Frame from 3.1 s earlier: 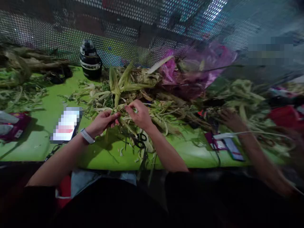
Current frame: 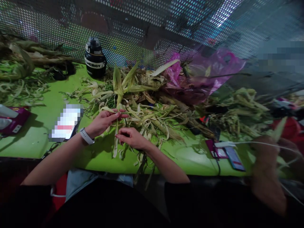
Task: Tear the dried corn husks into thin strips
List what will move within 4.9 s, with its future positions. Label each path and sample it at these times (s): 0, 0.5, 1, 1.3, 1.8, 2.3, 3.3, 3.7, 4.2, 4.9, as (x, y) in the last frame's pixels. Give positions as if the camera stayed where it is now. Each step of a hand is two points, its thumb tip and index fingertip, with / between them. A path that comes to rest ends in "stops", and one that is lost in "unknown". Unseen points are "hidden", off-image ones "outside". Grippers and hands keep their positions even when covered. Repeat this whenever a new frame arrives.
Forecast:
pale green corn husk strips: (117, 122) (125, 119) (129, 120) (127, 117) (123, 120) (122, 119) (114, 118) (113, 114) (123, 118) (122, 118)
left hand: (121, 114)/(125, 113) (125, 119)/(125, 125) (129, 124)/(127, 130) (125, 117)/(126, 125) (124, 117)/(117, 124) (122, 114)/(116, 121) (115, 107)/(115, 109) (117, 109)/(115, 113) (120, 113)/(120, 118) (122, 121)/(119, 125)
right hand: (115, 138)/(119, 141) (129, 116)/(127, 123) (131, 114)/(129, 113) (131, 114)/(127, 117) (127, 124)/(126, 126) (128, 124)/(128, 126) (118, 128)/(117, 126) (124, 127)/(123, 119) (128, 122)/(125, 122) (129, 125)/(130, 125)

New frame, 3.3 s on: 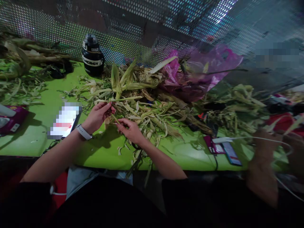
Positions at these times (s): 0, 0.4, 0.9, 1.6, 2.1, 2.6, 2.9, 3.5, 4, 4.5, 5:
pale green corn husk strips: (113, 115) (111, 111) (121, 116) (120, 115) (122, 117) (119, 107) (114, 111) (126, 115) (127, 114) (124, 110) (119, 108)
left hand: (113, 105)/(114, 106) (115, 107)/(114, 111) (118, 111)/(119, 115) (120, 119)/(117, 123) (120, 118)/(120, 117) (116, 107)/(114, 110) (116, 109)/(113, 111) (125, 123)/(123, 120) (126, 121)/(123, 119) (123, 116)/(117, 113) (113, 106)/(106, 108)
right hand: (117, 125)/(116, 124) (122, 124)/(121, 117) (127, 119)/(124, 119) (127, 122)/(128, 122) (129, 115)/(128, 117) (125, 117)/(136, 103) (120, 126)/(117, 124) (129, 114)/(129, 116) (129, 115)/(128, 115) (129, 112)/(131, 107) (127, 114)/(125, 111)

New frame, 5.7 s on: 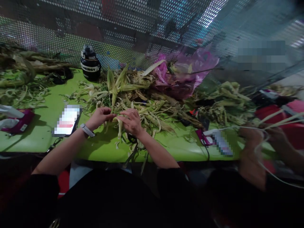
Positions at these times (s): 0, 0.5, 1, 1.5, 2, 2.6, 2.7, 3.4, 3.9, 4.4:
pale green corn husk strips: (117, 116) (122, 114) (124, 111) (114, 106) (122, 113) stops
left hand: (118, 117)/(113, 117) (120, 119)/(122, 116) (122, 119)/(121, 115) (113, 108)/(110, 108) (120, 116)/(118, 115) (119, 114)/(115, 115) (119, 115)/(116, 115) (121, 119)/(118, 118) (120, 116)/(119, 115) (120, 119)/(120, 120)
right hand: (120, 120)/(117, 118) (124, 113)/(124, 114) (124, 111)/(125, 115) (127, 115)/(121, 116) (127, 111)/(133, 109) (121, 116)/(123, 120) (121, 115)/(123, 120) (121, 114)/(124, 118) (122, 115)/(123, 112) (121, 115)/(125, 108)

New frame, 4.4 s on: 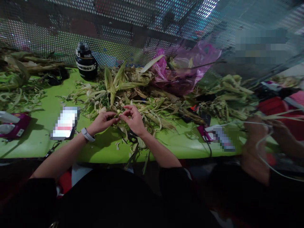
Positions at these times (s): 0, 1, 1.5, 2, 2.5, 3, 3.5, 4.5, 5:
pale green corn husk strips: (119, 114) (123, 124) (123, 119) (120, 116) (118, 114) (121, 114) (117, 109) (116, 112) (116, 114)
left hand: (119, 120)/(119, 121) (123, 133)/(121, 137) (123, 127)/(125, 129) (121, 122)/(122, 120) (118, 117)/(116, 115) (119, 115)/(115, 118) (118, 113)/(115, 116) (115, 111)/(114, 111) (118, 114)/(118, 113)
right hand: (120, 116)/(124, 108) (120, 112)/(123, 116) (121, 113)/(121, 118) (123, 115)/(121, 118) (127, 109)/(127, 111) (129, 107)/(129, 108) (125, 112)/(124, 110) (121, 118)/(122, 117) (113, 125)/(113, 125)

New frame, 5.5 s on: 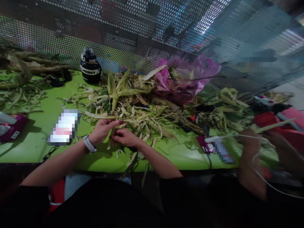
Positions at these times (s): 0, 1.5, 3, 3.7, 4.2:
pale green corn husk strips: (114, 124) (122, 118) (120, 118) (116, 115) (116, 119)
left hand: (121, 122)/(122, 121) (125, 119)/(122, 126) (121, 120)/(118, 122) (116, 114)/(118, 112) (120, 119)/(118, 118)
right hand: (110, 139)/(113, 141) (122, 114)/(124, 122) (122, 121)/(122, 124) (122, 125)/(120, 120) (113, 130)/(113, 131)

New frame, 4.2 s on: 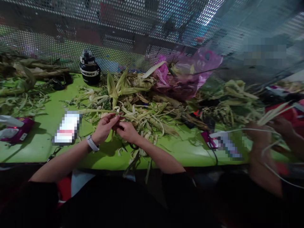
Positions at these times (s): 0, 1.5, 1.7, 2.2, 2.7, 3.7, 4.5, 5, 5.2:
pale green corn husk strips: (115, 118) (120, 117) (122, 119) (122, 118) (123, 117) (121, 119) (118, 119) stops
left hand: (119, 117)/(118, 117) (122, 120)/(125, 120) (124, 123)/(126, 125) (122, 122)/(121, 128) (123, 125)/(126, 125) (124, 125)/(123, 126) (119, 118)/(116, 126) (119, 116)/(116, 123) (116, 115)/(116, 123)
right hand: (114, 129)/(114, 130) (124, 116)/(122, 113) (124, 114)/(120, 115) (127, 114)/(123, 116) (125, 117)/(122, 118) (125, 113)/(122, 122) (121, 123)/(120, 123) (122, 123)/(122, 125) (122, 123)/(122, 125)

